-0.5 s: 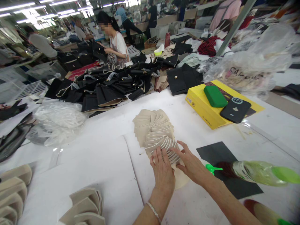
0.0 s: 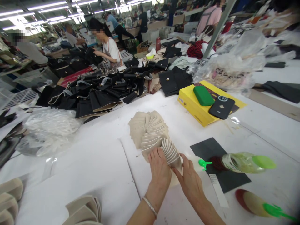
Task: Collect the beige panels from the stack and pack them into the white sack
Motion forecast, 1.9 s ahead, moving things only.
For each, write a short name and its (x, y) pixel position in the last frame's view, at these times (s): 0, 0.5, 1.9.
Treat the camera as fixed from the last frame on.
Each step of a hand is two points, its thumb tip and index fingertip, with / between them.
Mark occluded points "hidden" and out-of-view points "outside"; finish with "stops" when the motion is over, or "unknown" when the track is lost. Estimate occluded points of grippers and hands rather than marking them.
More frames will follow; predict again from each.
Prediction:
stack of beige panels: (170, 154) (183, 171) outside
left hand: (165, 165)/(161, 150) (177, 192)/(177, 172) outside
right hand: (176, 166)/(179, 155) (183, 172)/(191, 167) unknown

